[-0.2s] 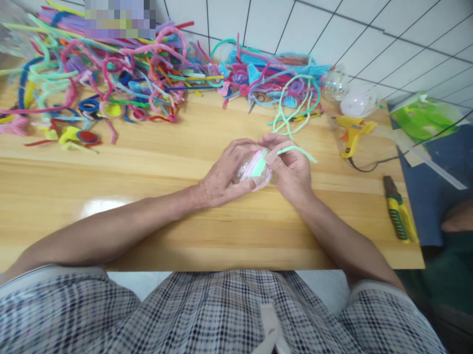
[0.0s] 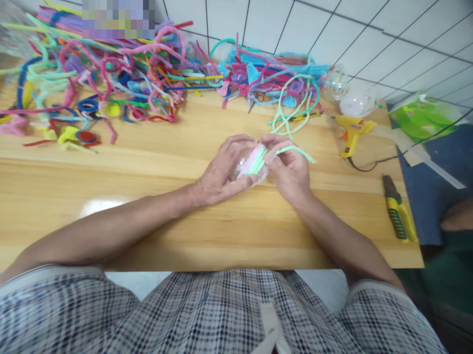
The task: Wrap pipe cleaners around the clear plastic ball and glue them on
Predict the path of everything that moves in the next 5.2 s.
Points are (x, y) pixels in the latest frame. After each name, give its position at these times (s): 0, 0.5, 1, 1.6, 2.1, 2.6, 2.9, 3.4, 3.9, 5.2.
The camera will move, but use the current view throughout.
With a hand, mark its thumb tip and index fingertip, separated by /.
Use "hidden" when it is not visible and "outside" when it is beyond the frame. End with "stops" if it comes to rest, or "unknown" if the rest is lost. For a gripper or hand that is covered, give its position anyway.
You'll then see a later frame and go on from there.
mint green pipe cleaner: (287, 148) (287, 149) (284, 150) (284, 151) (285, 148) (285, 147) (283, 149) (283, 152) (280, 157) (279, 155)

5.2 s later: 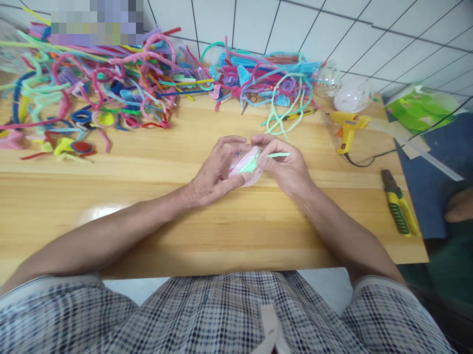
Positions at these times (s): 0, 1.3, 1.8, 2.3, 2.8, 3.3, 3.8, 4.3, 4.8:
mint green pipe cleaner: (272, 155) (272, 152) (271, 152) (258, 157) (252, 162) stops
left hand: (247, 181)/(253, 151) (247, 180)/(256, 145) (248, 179)/(253, 144) (249, 175)/(250, 147) (249, 180)/(250, 148) (252, 179)/(249, 146) (250, 178)/(249, 144) (249, 181)/(250, 146) (250, 184)/(247, 141)
right hand: (254, 159)/(259, 160) (257, 160)/(263, 162) (255, 159)/(263, 159) (254, 160)/(259, 160) (255, 157)/(261, 159) (253, 160)/(260, 160) (257, 163)/(257, 158) (256, 163)/(259, 163) (253, 162)/(254, 144)

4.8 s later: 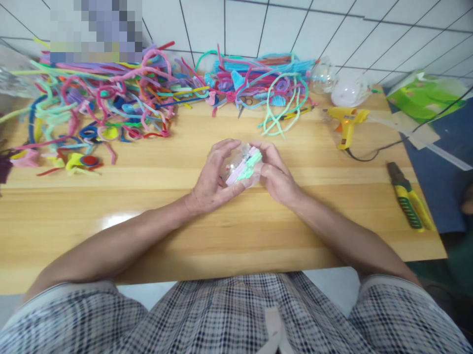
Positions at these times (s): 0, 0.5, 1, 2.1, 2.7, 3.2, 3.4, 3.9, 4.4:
clear plastic ball wrapped with pipe cleaners: (243, 165) (245, 163) (246, 165) (230, 153) (232, 150) (232, 154) (233, 156) (236, 160) (236, 159)
mint green pipe cleaner: (250, 165) (250, 163) (250, 164) (234, 148) (228, 161) (230, 160) (229, 163) (229, 167) (235, 150)
left hand: (249, 186)/(243, 145) (246, 183)/(244, 142) (249, 186)/(244, 144) (235, 164)/(223, 134) (219, 127)/(233, 136) (214, 123)/(238, 141) (216, 126)/(239, 144) (227, 140)/(231, 146) (240, 165)/(225, 140)
right hand: (250, 165)/(251, 146) (250, 166)/(248, 144) (246, 169)/(247, 147) (266, 199)/(279, 200) (266, 157)/(278, 143) (241, 165)/(248, 134) (244, 166)/(249, 137) (235, 180)/(245, 138) (233, 184)/(243, 138)

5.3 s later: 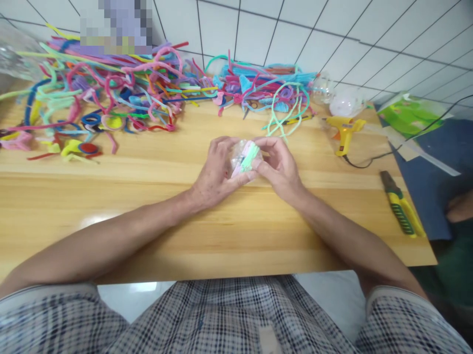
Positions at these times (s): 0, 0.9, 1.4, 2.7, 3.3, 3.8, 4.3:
yellow hot glue gun: (345, 128) (345, 128) (344, 128) (283, 178) (280, 178) stops
right hand: (250, 162)/(254, 146) (288, 144)/(291, 142) (328, 141)/(338, 142) (281, 184)/(272, 168) (279, 174)/(274, 165) stops

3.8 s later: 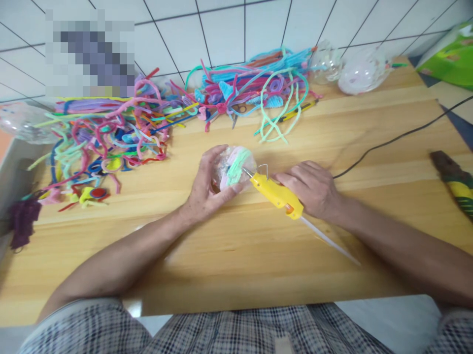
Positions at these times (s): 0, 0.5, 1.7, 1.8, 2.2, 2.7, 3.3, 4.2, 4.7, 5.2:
yellow hot glue gun: (278, 196) (277, 197) (278, 196) (281, 194) (279, 196) (282, 193) (281, 195) (280, 194) (280, 195) (304, 171)
right hand: (279, 187)/(271, 179) (278, 187)/(270, 180) (277, 190)/(269, 180) (275, 193)/(271, 179) (278, 190)/(269, 182) (277, 193)/(271, 180) (276, 191)/(273, 184) (277, 197)/(271, 184) (275, 198)/(268, 184) (285, 186)/(280, 181)

